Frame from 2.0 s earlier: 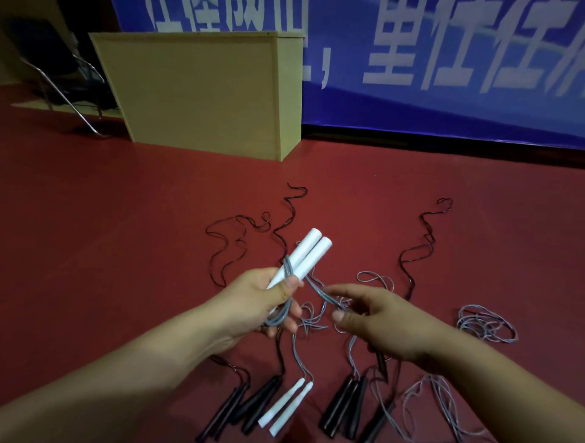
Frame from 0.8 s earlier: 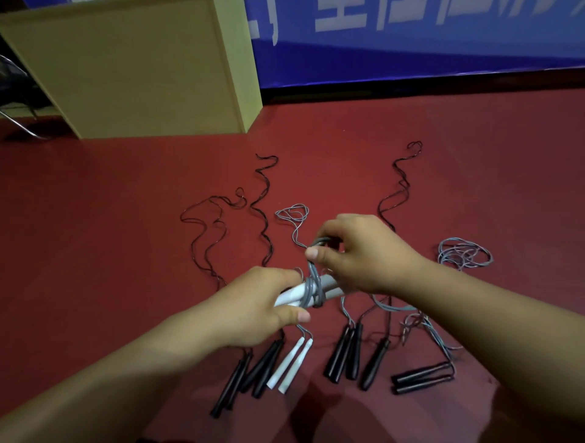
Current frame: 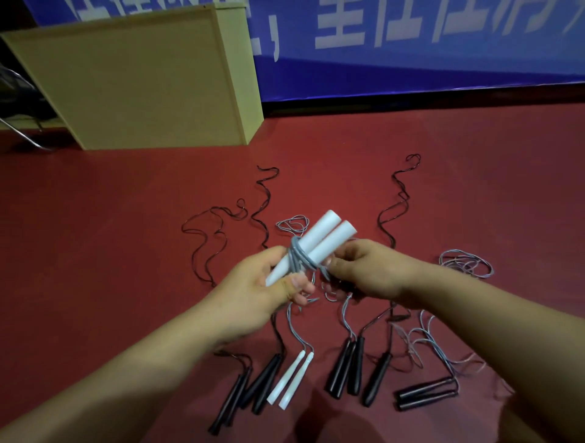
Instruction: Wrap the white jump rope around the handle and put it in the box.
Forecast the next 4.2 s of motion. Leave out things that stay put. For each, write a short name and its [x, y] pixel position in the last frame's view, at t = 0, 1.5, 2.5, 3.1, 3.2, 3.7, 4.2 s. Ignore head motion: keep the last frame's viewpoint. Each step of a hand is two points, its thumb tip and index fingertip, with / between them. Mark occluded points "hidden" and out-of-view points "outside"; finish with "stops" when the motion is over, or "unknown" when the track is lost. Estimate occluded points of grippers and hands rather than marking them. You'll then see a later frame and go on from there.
white-handled jump rope with gray cord: [303, 255] [319, 316] [276, 239] [277, 245] [278, 245] [303, 287] [322, 299]
left hand: [303, 277]/[308, 270] [314, 335]/[315, 339] [277, 250]/[281, 262] [276, 253]/[276, 270] [277, 252]/[276, 269] [301, 293]/[294, 304] [315, 314]/[290, 315]
right hand: [317, 260]/[325, 279] [319, 283]/[336, 276] [314, 270]/[316, 277] [304, 282]/[328, 291] [304, 277]/[328, 289] [314, 260]/[323, 273] [319, 262]/[330, 269]

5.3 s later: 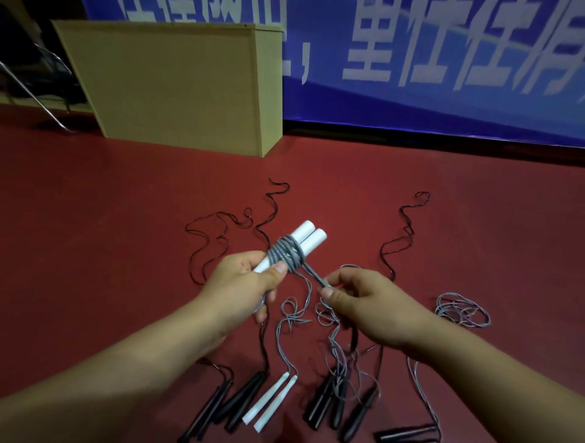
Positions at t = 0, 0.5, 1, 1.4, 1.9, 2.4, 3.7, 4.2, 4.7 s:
white-handled jump rope with gray cord: [286, 253] [288, 281] [311, 324] [322, 342] [325, 303] [298, 274] [319, 336] [341, 312] [292, 260]
left hand: [283, 266]/[282, 282] [283, 292]/[273, 303] [299, 335]/[280, 333] [306, 350]/[290, 353] [311, 321]/[314, 329] [293, 282]/[289, 298] [303, 346]/[279, 341] [331, 328]/[326, 339] [287, 270]/[290, 280]
right hand: [319, 289]/[320, 298] [313, 304]/[325, 316] [325, 325]/[350, 306] [339, 317]/[335, 306] [339, 304]/[337, 290] [329, 293]/[317, 283] [333, 304]/[334, 296] [340, 268]/[344, 286] [331, 266]/[328, 292]

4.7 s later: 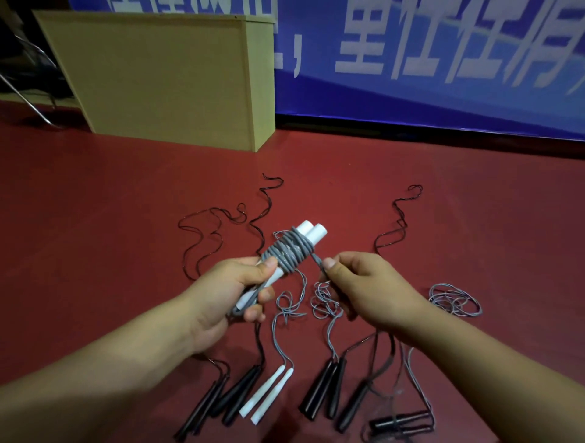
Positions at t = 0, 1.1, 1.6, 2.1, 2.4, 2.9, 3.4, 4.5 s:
white-handled jump rope with gray cord: [285, 253] [311, 297] [333, 314] [329, 278] [301, 247] [267, 246] [299, 290] [351, 321]
left hand: [280, 263]/[284, 272] [297, 304]/[287, 318] [320, 325]/[305, 336] [318, 294]/[315, 312] [295, 260]/[296, 276] [262, 259]/[258, 278] [290, 305]/[266, 312] [338, 346]/[323, 358]
right hand: [324, 258]/[322, 284] [340, 255]/[337, 266] [343, 265]/[342, 258] [300, 284]/[294, 285] [298, 272]/[296, 287] [306, 290]/[326, 317] [317, 286]/[329, 298] [334, 315]/[324, 298]

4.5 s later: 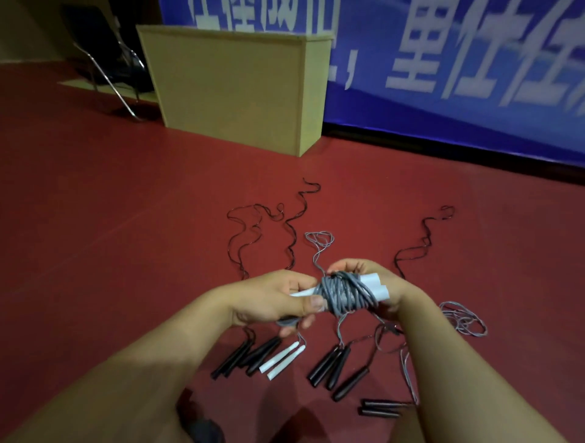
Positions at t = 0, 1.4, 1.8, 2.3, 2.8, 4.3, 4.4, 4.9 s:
white-handled jump rope with gray cord: [340, 294] [293, 262] [304, 274] [324, 302] [338, 253] [298, 236] [298, 235] [313, 274]
left hand: [327, 302]/[319, 308] [289, 277]/[281, 277] [297, 288]/[290, 284] [306, 308]/[303, 297] [319, 262]/[320, 265] [286, 251]/[276, 252] [286, 249]/[274, 248] [307, 281]/[295, 274]
right hand: [332, 291]/[328, 280] [301, 286]/[325, 289] [317, 258]/[325, 264] [320, 261]/[326, 263] [335, 272]/[337, 276] [305, 270]/[313, 279] [302, 267]/[311, 276] [320, 263]/[323, 270]

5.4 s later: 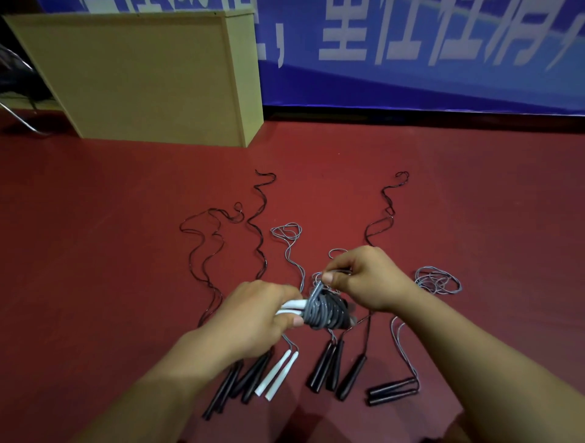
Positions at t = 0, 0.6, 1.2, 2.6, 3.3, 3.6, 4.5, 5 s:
white-handled jump rope with gray cord: [324, 310] [345, 315] [289, 250] [290, 295] [287, 302] [278, 299] [269, 308] [274, 308]
left hand: [306, 313]/[298, 307] [315, 327]/[319, 323] [277, 263]/[271, 277] [285, 286]/[285, 283] [265, 242]/[291, 263] [275, 254]/[297, 261] [304, 278]/[293, 276] [294, 255]/[299, 271]
right hand: [324, 277]/[325, 285] [316, 290]/[321, 285] [275, 299]/[290, 304] [293, 271]/[291, 272] [295, 254]/[297, 274] [295, 249]/[295, 267] [299, 261]/[297, 250] [301, 256]/[303, 249]

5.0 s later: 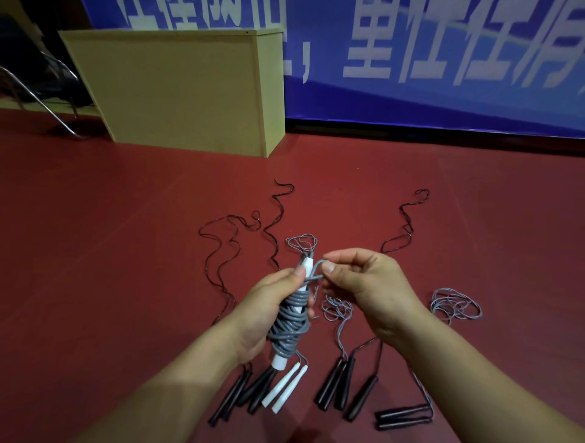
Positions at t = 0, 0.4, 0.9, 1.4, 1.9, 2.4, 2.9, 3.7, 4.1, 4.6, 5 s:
white-handled jump rope with gray cord: [292, 318] [288, 327] [286, 320] [287, 330] [287, 333] [287, 332] [283, 322] [290, 289] [283, 290] [296, 300] [300, 300]
left hand: [314, 267]/[318, 283] [319, 285]/[316, 302] [311, 284]/[309, 294] [309, 283]/[312, 307] [318, 287]/[314, 306] [316, 284]/[312, 302] [304, 273]/[286, 299] [304, 274]/[286, 303] [304, 274]/[278, 299] [321, 304]/[293, 299] [318, 304]/[311, 289]
right hand: [321, 269]/[323, 262] [315, 270]/[311, 262] [307, 265]/[305, 267] [312, 258]/[311, 265] [310, 259]/[306, 264] [311, 260]/[314, 273] [323, 253]/[321, 277] [312, 271]/[319, 281] [313, 262]/[317, 283] [312, 280]/[314, 296] [327, 268]/[333, 288]

